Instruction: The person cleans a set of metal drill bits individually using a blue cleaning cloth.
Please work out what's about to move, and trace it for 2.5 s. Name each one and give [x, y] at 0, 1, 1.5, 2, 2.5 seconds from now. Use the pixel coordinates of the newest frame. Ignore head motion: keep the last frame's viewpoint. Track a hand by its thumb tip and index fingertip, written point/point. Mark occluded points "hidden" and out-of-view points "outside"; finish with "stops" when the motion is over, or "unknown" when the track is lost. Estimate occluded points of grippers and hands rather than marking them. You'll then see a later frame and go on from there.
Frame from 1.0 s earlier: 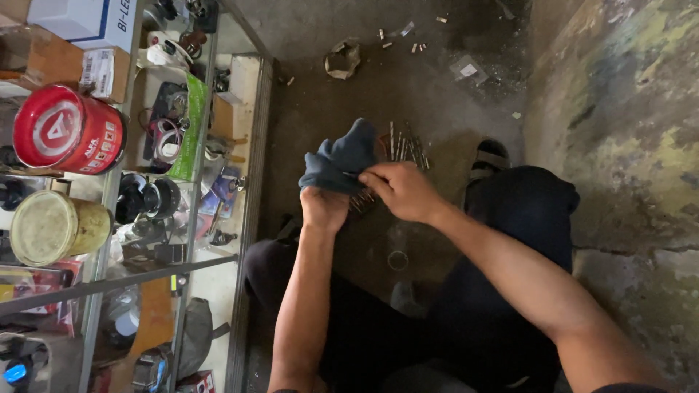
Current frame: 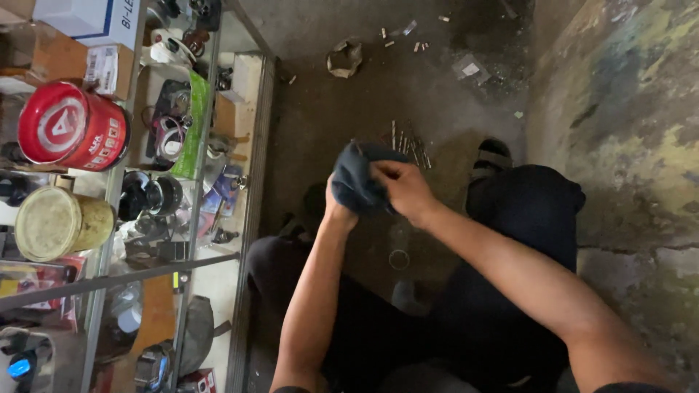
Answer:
blue cleaning cloth: [358, 178] [367, 190] [371, 181] [356, 181] [353, 182]
metal drill bit: hidden [382, 161] [385, 144] [378, 162] [371, 166]
left hand: [357, 169]/[362, 163] [361, 172]/[366, 161] [368, 166]/[369, 154] [347, 161]/[350, 151] [349, 165]/[349, 154]
right hand: [373, 169]/[364, 175] [382, 175]/[368, 156] [385, 148]/[384, 141] [378, 169]/[378, 160] [371, 174]/[374, 167]

